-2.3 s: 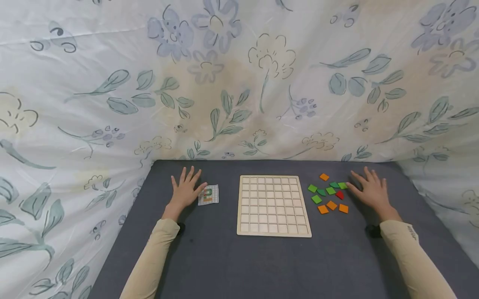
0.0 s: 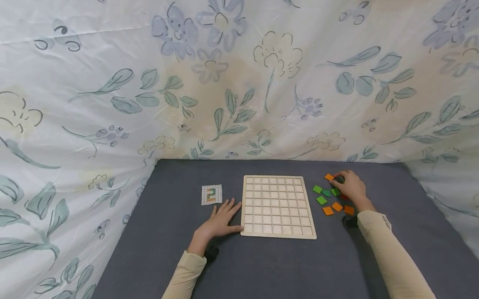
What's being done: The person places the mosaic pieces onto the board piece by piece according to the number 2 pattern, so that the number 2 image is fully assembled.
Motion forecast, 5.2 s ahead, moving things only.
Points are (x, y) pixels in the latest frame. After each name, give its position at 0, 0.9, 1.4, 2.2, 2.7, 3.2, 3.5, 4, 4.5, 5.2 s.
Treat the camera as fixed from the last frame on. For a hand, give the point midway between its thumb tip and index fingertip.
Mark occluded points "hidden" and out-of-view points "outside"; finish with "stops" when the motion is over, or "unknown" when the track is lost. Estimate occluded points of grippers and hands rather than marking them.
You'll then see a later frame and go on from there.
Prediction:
orange square tile: (329, 177) (321, 175) (312, 175) (299, 177) (288, 176) (280, 179) (275, 181) (269, 183) (266, 186) (266, 187)
right hand: (336, 180) (328, 178) (319, 176) (304, 179) (293, 178) (284, 180) (280, 182) (273, 185) (270, 186) (270, 187)

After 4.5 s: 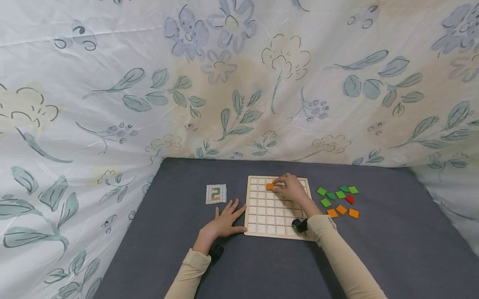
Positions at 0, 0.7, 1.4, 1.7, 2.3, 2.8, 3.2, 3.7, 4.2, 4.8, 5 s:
right hand: (274, 187) (274, 188) (275, 189) (276, 190) (276, 190) (283, 188) (289, 188) (301, 186) (311, 188) (320, 190) (322, 190)

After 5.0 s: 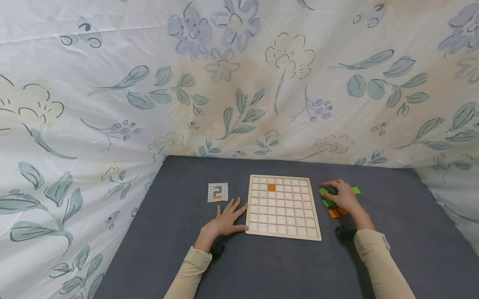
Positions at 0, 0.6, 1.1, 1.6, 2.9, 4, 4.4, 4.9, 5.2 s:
light green square tile: (323, 190) (323, 190) (323, 191) (320, 189) (300, 186) (289, 186) (284, 187) (281, 187) (280, 187)
right hand: (325, 190) (328, 192) (329, 193) (325, 190) (305, 187) (291, 187) (287, 188) (284, 188) (283, 188)

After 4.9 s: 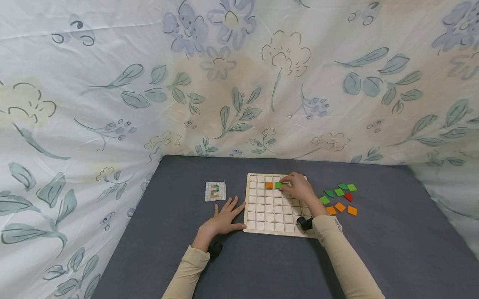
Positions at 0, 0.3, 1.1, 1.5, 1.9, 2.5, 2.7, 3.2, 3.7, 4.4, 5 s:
right hand: (281, 186) (280, 186) (284, 185) (291, 184) (298, 185) (306, 187) (309, 187) (316, 188) (325, 190) (331, 192) (333, 193)

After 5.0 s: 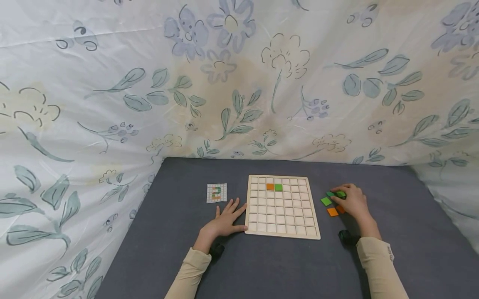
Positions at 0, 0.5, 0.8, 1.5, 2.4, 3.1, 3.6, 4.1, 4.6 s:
dark green mosaic tile: (330, 194) (329, 194) (329, 193) (326, 191) (313, 189) (305, 189) (299, 190) (294, 190) (292, 190)
right hand: (335, 195) (333, 194) (333, 194) (332, 192) (317, 189) (307, 189) (302, 189) (296, 190) (295, 190)

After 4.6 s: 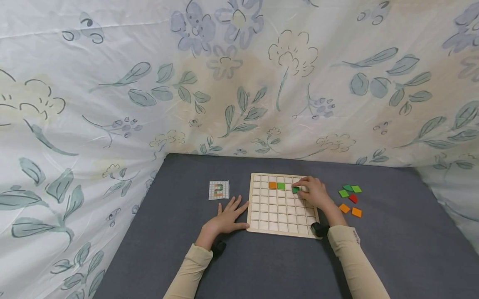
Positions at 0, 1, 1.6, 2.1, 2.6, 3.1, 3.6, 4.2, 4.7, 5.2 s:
right hand: (297, 189) (301, 191) (297, 190) (296, 188) (295, 187) (298, 188) (296, 188) (294, 187) (297, 186) (307, 186)

